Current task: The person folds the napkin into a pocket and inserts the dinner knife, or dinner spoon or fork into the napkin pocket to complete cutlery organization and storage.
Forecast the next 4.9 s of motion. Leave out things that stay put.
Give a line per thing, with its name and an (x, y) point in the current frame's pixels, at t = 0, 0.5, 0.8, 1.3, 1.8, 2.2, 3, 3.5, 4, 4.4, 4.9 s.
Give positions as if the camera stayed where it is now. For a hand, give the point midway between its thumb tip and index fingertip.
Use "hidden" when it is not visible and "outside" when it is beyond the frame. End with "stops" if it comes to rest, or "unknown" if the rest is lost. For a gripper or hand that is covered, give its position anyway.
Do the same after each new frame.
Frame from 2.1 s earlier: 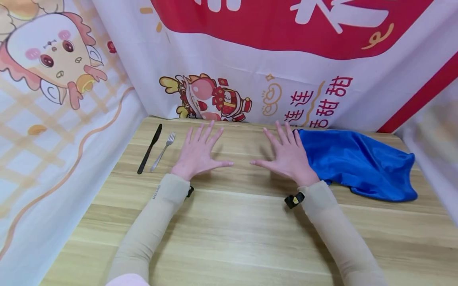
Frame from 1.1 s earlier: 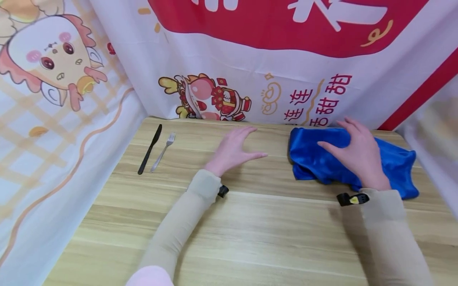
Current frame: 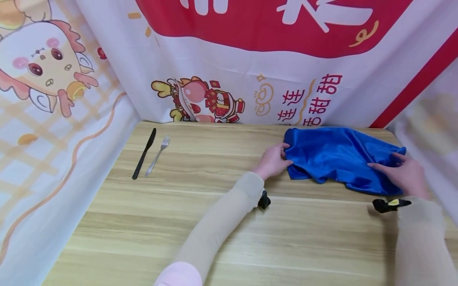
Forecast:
blue satin napkin: (345, 159) (336, 161) (321, 163) (279, 165) (256, 170) (255, 176) (256, 177) (256, 172) (256, 201) (250, 219) (251, 220)
left hand: (287, 153) (279, 155) (262, 153) (220, 157) (196, 168) (193, 175) (214, 198) (211, 179) (208, 198) (195, 156) (201, 171)
right hand: (380, 157) (369, 161) (353, 164) (312, 168) (293, 176) (295, 179) (289, 212) (295, 192) (307, 195) (309, 165) (300, 169)

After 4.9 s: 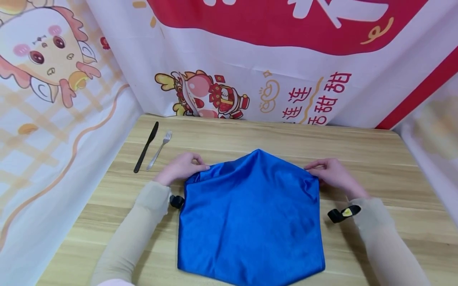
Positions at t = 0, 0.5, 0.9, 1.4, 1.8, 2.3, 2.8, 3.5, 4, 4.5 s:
blue satin napkin: (252, 218) (260, 183) (259, 186) (259, 185) (259, 199) (257, 209) (257, 209) (261, 201) stops
left hand: (203, 167) (198, 141) (194, 152) (220, 187) (222, 211) (224, 191) (190, 136) (190, 132) (201, 136) (211, 150)
right hand: (303, 169) (334, 141) (317, 166) (283, 190) (286, 208) (293, 183) (316, 147) (325, 133) (322, 145) (317, 129)

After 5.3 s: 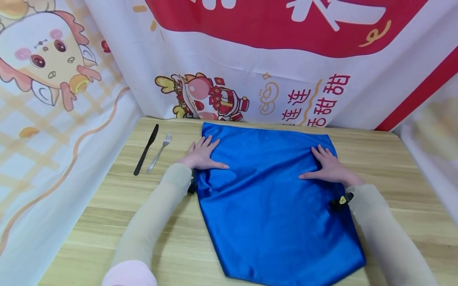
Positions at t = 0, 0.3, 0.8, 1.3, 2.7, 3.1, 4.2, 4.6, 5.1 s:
blue satin napkin: (276, 200) (276, 201) (276, 202) (275, 203) (270, 205) (261, 207) (259, 201) stops
left hand: (219, 151) (204, 150) (195, 170) (195, 168) (181, 181) (176, 193) (213, 168) (223, 195) (223, 194)
right hand: (303, 161) (304, 163) (303, 178) stops

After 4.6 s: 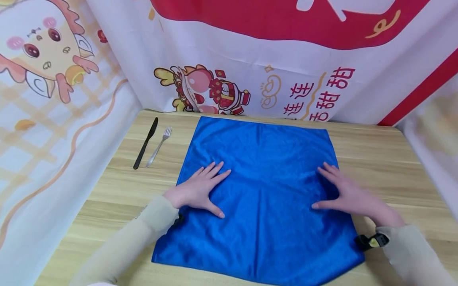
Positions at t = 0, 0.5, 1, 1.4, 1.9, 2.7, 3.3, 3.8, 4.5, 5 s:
left hand: (224, 189) (223, 189) (225, 189) (225, 189) (225, 190) (225, 190) (227, 193) (225, 143) (221, 143) (204, 124)
right hand: (313, 185) (315, 186) (345, 208) (347, 226) (344, 240) (331, 190) (314, 196) (301, 146) (301, 144) (320, 127)

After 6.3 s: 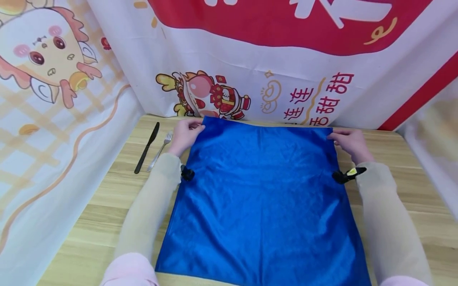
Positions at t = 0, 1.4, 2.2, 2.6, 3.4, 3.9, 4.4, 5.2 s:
blue satin napkin: (262, 200) (262, 213) (262, 174) (260, 176) (260, 181) (260, 185) (259, 186) (259, 190)
left hand: (201, 124) (188, 147) (189, 109) (190, 120) (186, 163) (177, 173) (178, 198) (172, 206)
right hand: (326, 133) (345, 152) (350, 123) (348, 130) (340, 172) (348, 187) (336, 216) (344, 223)

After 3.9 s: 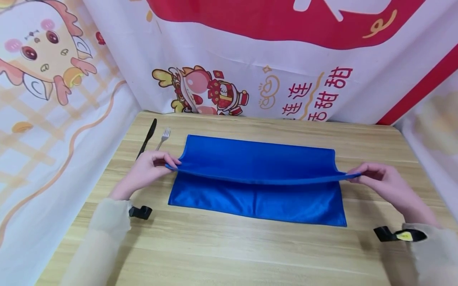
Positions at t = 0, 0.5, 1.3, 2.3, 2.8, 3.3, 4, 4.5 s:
left hand: (173, 168) (175, 193) (169, 201) (186, 140) (185, 140) (183, 134) (186, 130) (219, 145)
right hand: (347, 176) (335, 206) (343, 213) (331, 159) (330, 148) (328, 141) (323, 138) (326, 147)

